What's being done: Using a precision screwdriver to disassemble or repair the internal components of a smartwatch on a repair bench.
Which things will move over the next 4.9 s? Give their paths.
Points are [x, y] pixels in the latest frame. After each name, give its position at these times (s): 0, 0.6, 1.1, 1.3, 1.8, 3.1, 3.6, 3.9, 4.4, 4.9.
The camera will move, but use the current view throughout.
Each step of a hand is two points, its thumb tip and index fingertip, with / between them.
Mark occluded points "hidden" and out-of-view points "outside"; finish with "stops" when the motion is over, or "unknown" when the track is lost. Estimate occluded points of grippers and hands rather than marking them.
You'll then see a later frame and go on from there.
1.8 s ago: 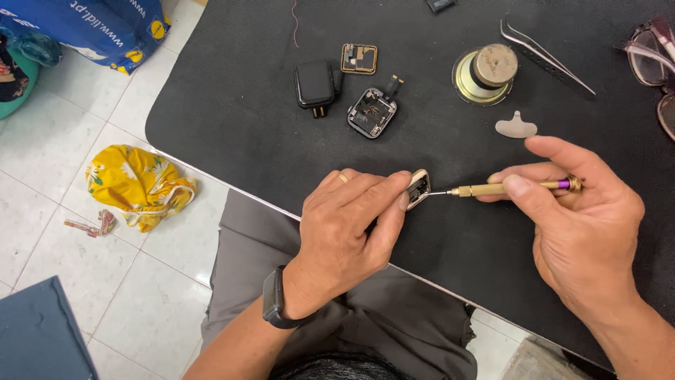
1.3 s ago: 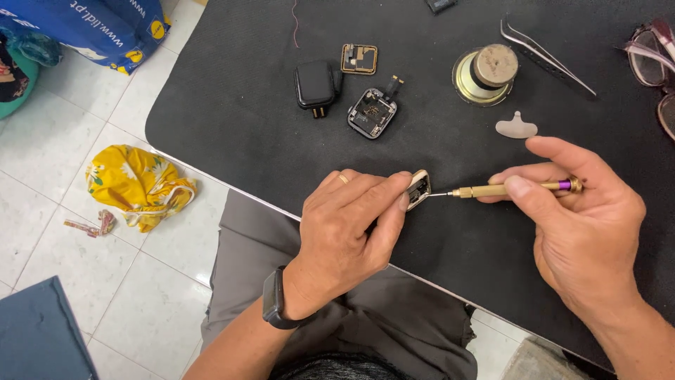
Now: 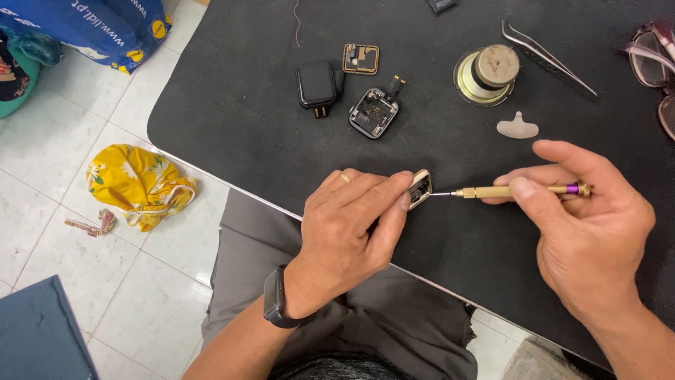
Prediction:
gold precision screwdriver: [507, 191] [504, 204] [509, 204] [515, 196] [508, 190] stops
right hand: [519, 182]/[536, 148] [513, 194]/[537, 168] [520, 193]/[548, 162] [525, 184]/[552, 142] [522, 169]/[531, 142] [516, 170]/[525, 143] stops

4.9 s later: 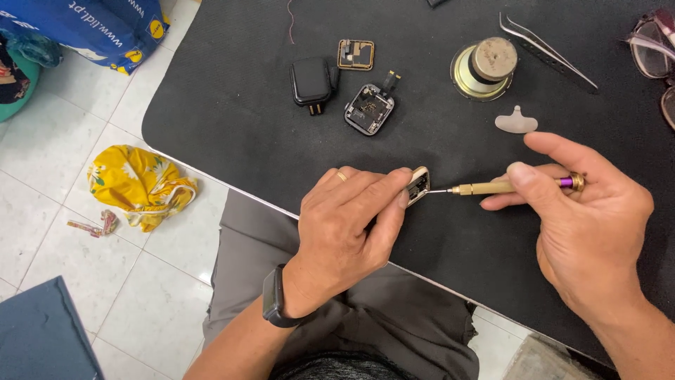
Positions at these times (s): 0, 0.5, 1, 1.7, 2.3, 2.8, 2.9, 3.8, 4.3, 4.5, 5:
gold precision screwdriver: [503, 187] [506, 192] [492, 198] [476, 196] [481, 192] [498, 196] [501, 197] [493, 198] [481, 201] [473, 202] [453, 205]
left hand: [399, 187]/[408, 178] [403, 188]/[413, 179] [408, 191]/[421, 182] [408, 199]/[418, 181] stops
right hand: [515, 167]/[523, 139] [516, 171]/[531, 146] [509, 173]/[516, 159] [448, 178]/[457, 170] [460, 182]/[455, 151] [475, 179]/[469, 158] [476, 178]/[471, 158] [472, 173]/[466, 160] [453, 182]/[462, 169] [451, 188]/[450, 175] [439, 199]/[443, 167]

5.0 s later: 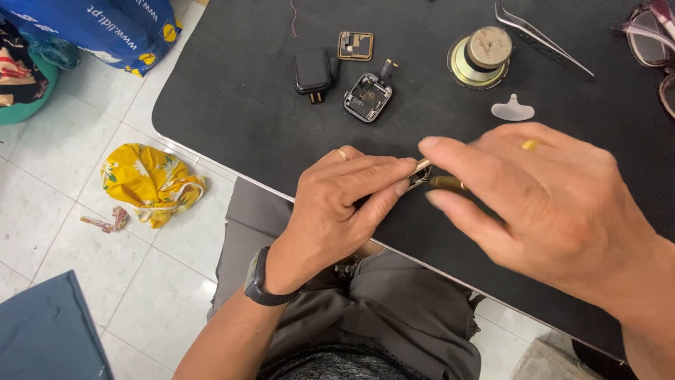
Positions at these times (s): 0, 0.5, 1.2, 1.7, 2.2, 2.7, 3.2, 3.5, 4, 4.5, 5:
gold precision screwdriver: [447, 183] [448, 181] [449, 180] [449, 182] [449, 183] [437, 182] [446, 183] [462, 181] [488, 187] [484, 187] [435, 187]
right hand: [435, 179]/[437, 144] [439, 166]/[436, 152] [442, 169]/[438, 145] [443, 166]/[435, 155] [451, 169]/[435, 153] [447, 169]/[449, 160] [464, 154]/[462, 152] [476, 145]/[482, 129] [465, 154]/[461, 148] [461, 155]/[456, 148] [457, 158]/[453, 152]

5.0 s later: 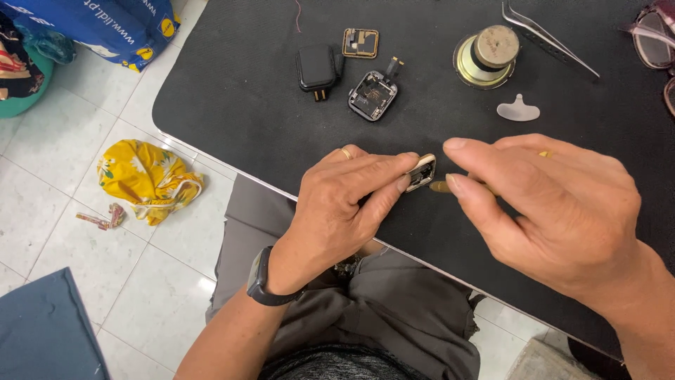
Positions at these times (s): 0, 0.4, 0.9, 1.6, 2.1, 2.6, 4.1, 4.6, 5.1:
gold precision screwdriver: [441, 187] [496, 187] [495, 154] [495, 156] [521, 177] [517, 173] [495, 174] stops
right hand: [464, 158]/[460, 152] [464, 158]/[468, 144] [491, 116]/[500, 85] [499, 120]/[509, 74] [538, 157]/[562, 101] [527, 152]/[550, 106] [508, 159]/[526, 115] [507, 157]/[522, 118] [505, 155]/[517, 124]

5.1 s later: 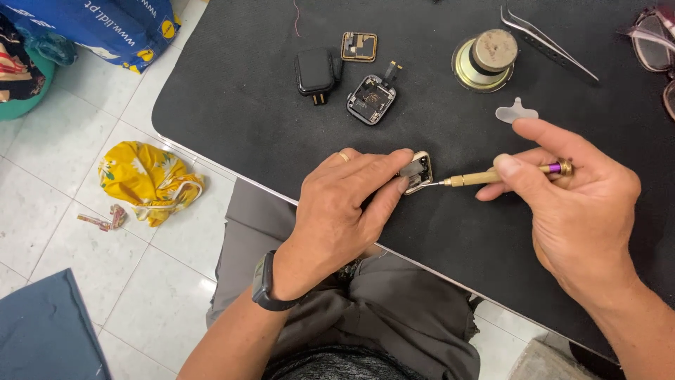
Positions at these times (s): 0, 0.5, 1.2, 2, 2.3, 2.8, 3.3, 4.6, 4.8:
gold precision screwdriver: [491, 176] [492, 177] [492, 178] [494, 176] [493, 175] [493, 175] [495, 176] [499, 184] [499, 188]
right hand: [502, 157]/[513, 125] [499, 158]/[514, 126] [500, 161]/[515, 124] [502, 168]/[525, 115] [503, 169]/[528, 111] [503, 170]/[529, 108] [503, 173]/[531, 108] [502, 180]/[529, 123] [502, 186]/[527, 132]

